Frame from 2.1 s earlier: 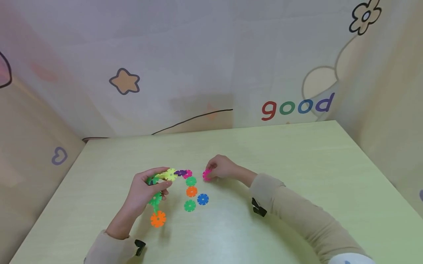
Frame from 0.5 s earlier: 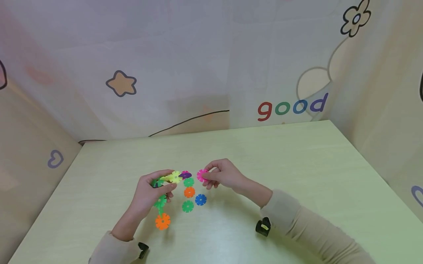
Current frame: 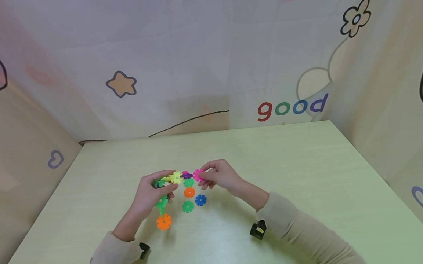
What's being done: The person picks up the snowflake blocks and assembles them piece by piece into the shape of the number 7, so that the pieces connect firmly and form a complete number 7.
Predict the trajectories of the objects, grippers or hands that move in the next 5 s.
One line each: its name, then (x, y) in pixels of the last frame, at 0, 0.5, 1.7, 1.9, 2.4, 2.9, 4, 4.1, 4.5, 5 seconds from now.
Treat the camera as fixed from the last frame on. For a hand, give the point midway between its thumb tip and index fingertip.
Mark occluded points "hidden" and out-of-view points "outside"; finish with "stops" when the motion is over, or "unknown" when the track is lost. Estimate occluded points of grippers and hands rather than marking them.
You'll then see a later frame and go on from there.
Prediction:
multicolored chain of snowflake blocks: (176, 177) (177, 178) (172, 176) (169, 175) (162, 169) (157, 165) (162, 168) (163, 168) (164, 169) (167, 172)
pink snowflake block: (198, 175) (197, 176) (192, 174) (190, 172) (182, 165) (175, 161) (181, 165) (182, 165) (183, 167) (186, 169)
blue snowflake block: (201, 200) (201, 200) (201, 200) (201, 200) (201, 200) (201, 200) (205, 199) (206, 199) (207, 192) (208, 180)
left hand: (181, 175) (182, 177) (178, 174) (176, 173) (169, 167) (164, 163) (169, 166) (169, 166) (170, 168) (173, 170)
right hand: (201, 172) (200, 174) (201, 178) (202, 182) (203, 190) (204, 193) (209, 193) (209, 192) (210, 187) (213, 177)

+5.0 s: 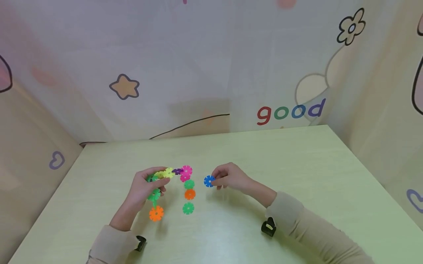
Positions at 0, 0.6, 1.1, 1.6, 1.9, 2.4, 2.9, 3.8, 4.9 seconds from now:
multicolored chain of snowflake blocks: (168, 173) (174, 174) (176, 174) (179, 175) (179, 176) (177, 176) (179, 177) (180, 180) (171, 194)
pink snowflake block: (187, 171) (193, 173) (195, 173) (196, 174) (197, 174) (196, 175) (198, 174) (198, 176) (189, 188)
blue snowflake block: (209, 181) (207, 173) (207, 173) (205, 173) (206, 173) (205, 174) (206, 172) (207, 173) (198, 183)
left hand: (174, 171) (178, 173) (181, 173) (183, 174) (184, 175) (183, 175) (185, 176) (181, 175) (190, 187)
right hand: (213, 179) (211, 171) (212, 172) (211, 173) (211, 172) (210, 173) (210, 172) (210, 172) (202, 181)

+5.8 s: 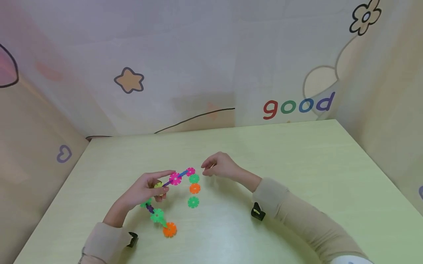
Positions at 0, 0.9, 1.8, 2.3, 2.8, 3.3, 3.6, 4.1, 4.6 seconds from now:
pink snowflake block: (190, 172) (190, 171) (200, 169) (205, 166) (206, 166) (205, 167) (204, 167) (199, 169) (198, 170)
right hand: (205, 168) (192, 168) (202, 165) (207, 163) (209, 163) (208, 164) (206, 163) (203, 165) (202, 167)

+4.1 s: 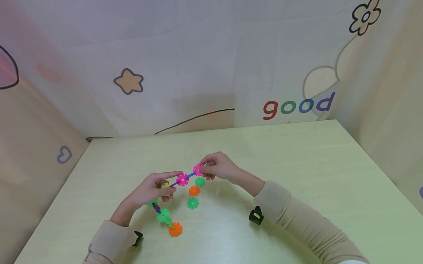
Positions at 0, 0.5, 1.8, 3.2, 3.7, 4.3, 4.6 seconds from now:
multicolored chain of snowflake blocks: (165, 185) (165, 185) (164, 184) (156, 212) (157, 209) stops
pink snowflake block: (182, 180) (182, 180) (182, 180) (176, 187) stops
blue snowflake block: (190, 175) (190, 176) (190, 177) (184, 184) (181, 183) stops
pink snowflake block: (198, 169) (198, 171) (198, 173) (191, 182) stops
left hand: (184, 179) (184, 179) (184, 179) (194, 181) stops
right hand: (202, 166) (202, 168) (202, 170) (202, 173) (204, 173) (202, 179) (205, 179)

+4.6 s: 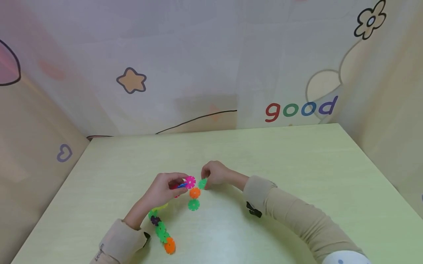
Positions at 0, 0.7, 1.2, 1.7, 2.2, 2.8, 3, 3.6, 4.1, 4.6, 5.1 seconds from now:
pink snowflake block: (175, 188) (178, 189) (180, 190) (182, 190) (182, 190) (183, 198) (183, 198) (182, 198) (175, 192) (170, 188) (165, 188)
blue snowflake block: (182, 186) (185, 188) (188, 188) (190, 188) (190, 190) (191, 190) (190, 189) (189, 189) (181, 180) (174, 176) (169, 175)
pink snowflake block: (190, 182) (193, 184) (196, 185) (198, 186) (198, 187) (198, 189) (197, 188) (196, 187) (187, 177) (180, 173) (174, 173)
green snowflake block: (203, 183) (208, 179) (210, 178) (209, 180) (207, 182) (206, 185) (205, 185) (203, 184) (194, 172) (186, 167) (180, 165)
left hand: (193, 181) (196, 185) (200, 185) (201, 185) (203, 187) (204, 189) (203, 189) (202, 187) (192, 177) (186, 172) (180, 172)
right hand: (206, 180) (212, 175) (213, 174) (212, 177) (212, 179) (211, 182) (211, 182) (208, 182) (210, 179) (203, 188) (200, 187)

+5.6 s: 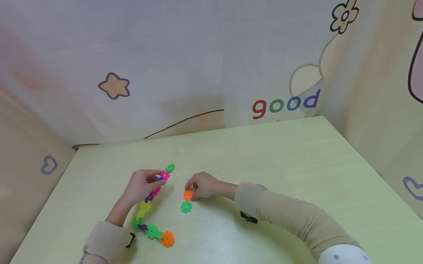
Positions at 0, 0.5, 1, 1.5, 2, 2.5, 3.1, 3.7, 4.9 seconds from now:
multicolored chain of snowflake blocks: (145, 208) (147, 208) (152, 209) stops
pink snowflake block: (156, 192) (159, 193) (164, 195) (168, 197) (169, 198) (170, 199) (171, 199) (170, 200) (166, 195)
blue snowflake block: (160, 179) (163, 179) (169, 182) (172, 183) (174, 185) (175, 186) (176, 185) (174, 186) (171, 183)
pink snowflake block: (165, 175) (168, 175) (174, 178) (178, 180) (180, 182) (181, 182) (181, 182) (181, 183) (176, 179)
green snowflake block: (170, 168) (173, 168) (180, 171) (185, 173) (188, 175) (188, 176) (188, 176) (187, 177) (182, 172)
orange snowflake block: (188, 195) (196, 192) (203, 181) (205, 173) (202, 167) (198, 168) (194, 169) (194, 170) (188, 166)
left hand: (170, 174) (173, 175) (179, 177) (183, 179) (185, 181) (186, 182) (186, 182) (186, 184) (181, 179)
right hand: (193, 191) (202, 186) (206, 176) (208, 169) (205, 162) (200, 162) (197, 164) (197, 165) (200, 169)

